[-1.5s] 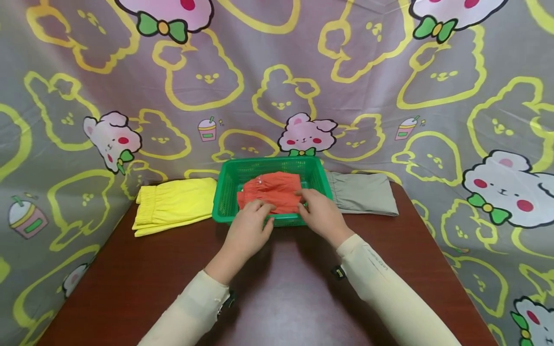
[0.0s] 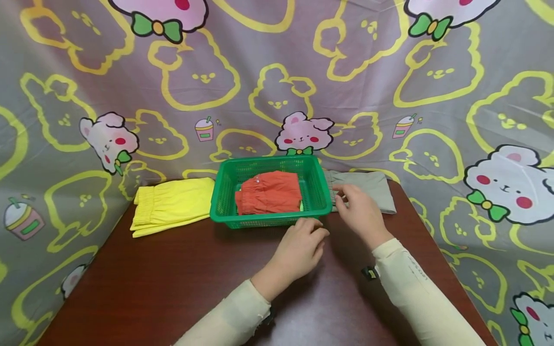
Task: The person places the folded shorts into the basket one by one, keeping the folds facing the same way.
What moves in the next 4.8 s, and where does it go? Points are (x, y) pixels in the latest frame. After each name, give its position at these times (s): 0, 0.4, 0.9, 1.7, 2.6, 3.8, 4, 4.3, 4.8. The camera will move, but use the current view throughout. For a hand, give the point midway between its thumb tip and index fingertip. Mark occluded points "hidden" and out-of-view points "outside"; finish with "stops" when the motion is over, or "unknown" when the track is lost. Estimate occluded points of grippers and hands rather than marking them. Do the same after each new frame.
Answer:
folded grey shorts: (359, 189) (359, 189) (359, 189) (359, 189) (356, 191) (358, 198) (358, 199) (359, 201) (360, 204)
left hand: (325, 238) (336, 245) (352, 242) (358, 233) (351, 212) (352, 217) (351, 218) (351, 223) (350, 227)
right hand: (335, 193) (348, 192) (356, 194) (367, 196) (363, 203) (367, 212) (368, 214) (369, 216) (370, 219)

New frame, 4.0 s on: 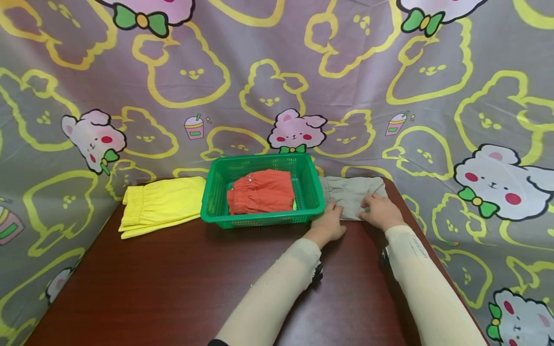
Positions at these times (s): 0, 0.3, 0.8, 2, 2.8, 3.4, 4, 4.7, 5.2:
folded grey shorts: (351, 197) (352, 199) (353, 203) (353, 215) (354, 222) (354, 227) (355, 231) (355, 236) (355, 240)
left hand: (345, 217) (344, 221) (344, 226) (344, 238) (349, 249) (352, 255) (357, 261) (359, 265) (361, 270)
right hand: (361, 212) (362, 214) (363, 217) (367, 230) (371, 237) (374, 243) (377, 249) (378, 254) (380, 258)

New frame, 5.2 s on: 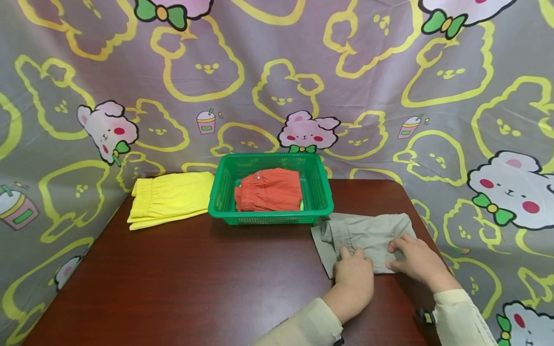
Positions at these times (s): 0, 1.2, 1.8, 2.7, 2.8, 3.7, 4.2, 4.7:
folded grey shorts: (365, 242) (367, 250) (366, 256) (357, 258) (355, 258) (337, 256) (331, 255) (326, 255)
left hand: (369, 273) (372, 283) (372, 290) (361, 293) (359, 294) (337, 290) (330, 288) (325, 287)
right hand: (389, 261) (392, 273) (392, 278) (383, 279) (382, 279) (362, 277) (356, 276) (350, 274)

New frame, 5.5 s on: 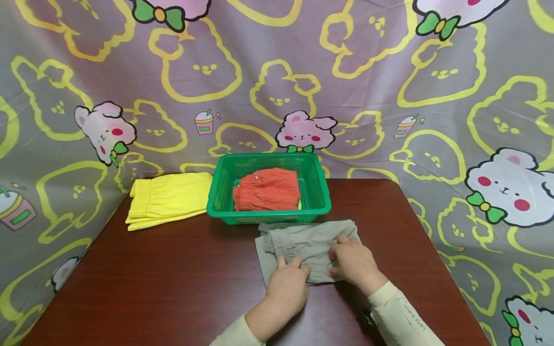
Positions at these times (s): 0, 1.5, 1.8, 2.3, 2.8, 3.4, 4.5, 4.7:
folded grey shorts: (309, 251) (290, 251) (286, 251) (280, 251) (275, 251) stops
left hand: (305, 281) (281, 278) (278, 278) (271, 276) (264, 274) (263, 273) (245, 246) (242, 244)
right hand: (331, 269) (307, 269) (305, 269) (298, 270) (292, 269) (294, 269) (302, 251) (306, 245)

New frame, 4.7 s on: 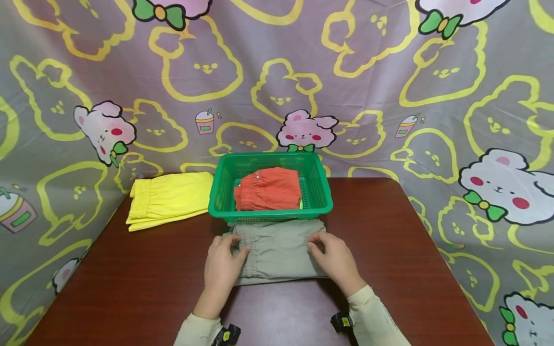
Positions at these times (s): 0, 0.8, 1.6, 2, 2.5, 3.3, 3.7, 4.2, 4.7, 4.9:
right hand: (308, 244) (328, 235) (325, 237) (327, 238) (326, 240) (323, 242) (321, 241) stops

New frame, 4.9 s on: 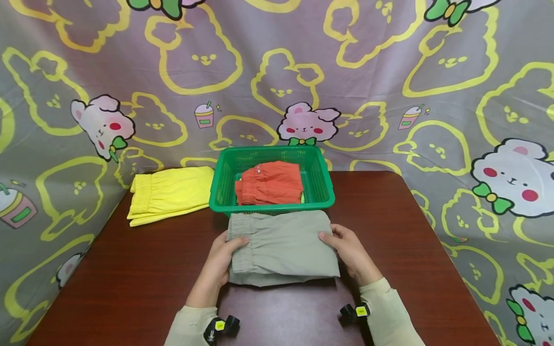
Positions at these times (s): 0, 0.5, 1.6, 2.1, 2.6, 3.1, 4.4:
folded grey shorts: (281, 247) (281, 245) (280, 240) (280, 230) (279, 223) (278, 213) (273, 190)
left hand: (247, 234) (244, 233) (239, 225) (238, 216) (238, 208) (236, 198) (235, 180)
right hand: (320, 234) (322, 231) (323, 224) (323, 215) (324, 209) (322, 198) (313, 176)

